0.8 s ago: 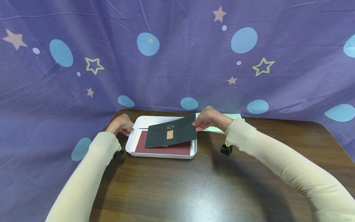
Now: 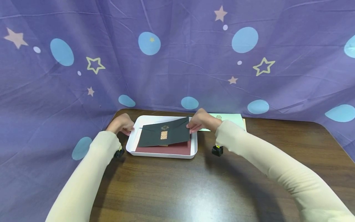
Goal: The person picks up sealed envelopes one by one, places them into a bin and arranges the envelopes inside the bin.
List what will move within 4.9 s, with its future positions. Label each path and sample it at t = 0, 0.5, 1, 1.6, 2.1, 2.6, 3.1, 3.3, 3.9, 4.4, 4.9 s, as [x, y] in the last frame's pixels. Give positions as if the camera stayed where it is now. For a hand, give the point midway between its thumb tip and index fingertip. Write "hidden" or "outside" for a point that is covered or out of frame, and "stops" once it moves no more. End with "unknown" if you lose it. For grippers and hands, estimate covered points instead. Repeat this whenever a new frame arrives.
right hand: [183, 128] [183, 129] [183, 130] [183, 131] [183, 132] [182, 132] [183, 130] [183, 129] [193, 123] [212, 114] [228, 114]

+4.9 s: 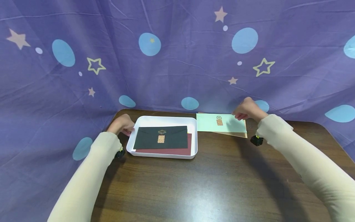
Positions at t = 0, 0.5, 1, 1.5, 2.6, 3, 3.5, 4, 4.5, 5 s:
right hand: [229, 114] [234, 116] [235, 118] [236, 120] [235, 122] [234, 124] [235, 123] [236, 125] [240, 125] [242, 126]

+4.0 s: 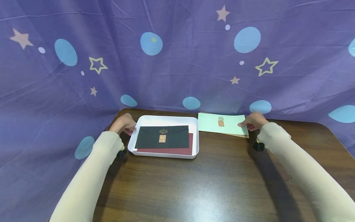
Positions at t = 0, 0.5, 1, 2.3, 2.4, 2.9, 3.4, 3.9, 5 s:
mint green envelope: [222, 124] [224, 124] [225, 125] [228, 125] [228, 125] [228, 124] [229, 123] [227, 118] [214, 119]
right hand: [238, 125] [241, 125] [244, 126] [248, 125] [247, 125] [249, 124] [250, 122] [249, 117] [238, 114]

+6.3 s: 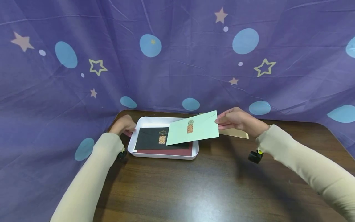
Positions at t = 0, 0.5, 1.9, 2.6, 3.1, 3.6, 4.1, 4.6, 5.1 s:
mint green envelope: [192, 128] [187, 129] [171, 130] [168, 132] [166, 133] [164, 133] [162, 135] stops
right hand: [212, 121] [205, 123] [189, 124] [187, 127] [185, 127] [183, 127] [181, 128] stops

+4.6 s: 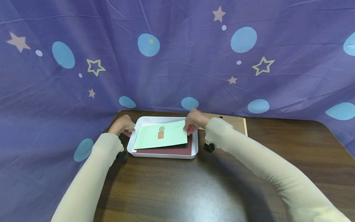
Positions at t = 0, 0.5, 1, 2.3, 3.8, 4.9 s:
right hand: [180, 128] [182, 130] [182, 130] [183, 130] [200, 116] [230, 112]

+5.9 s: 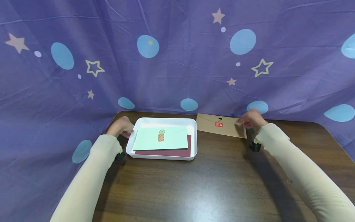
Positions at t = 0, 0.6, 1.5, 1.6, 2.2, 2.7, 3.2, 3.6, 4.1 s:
right hand: [235, 121] [233, 124] [233, 125] [233, 125] [233, 125] [233, 125] [236, 125] [238, 126] [242, 125]

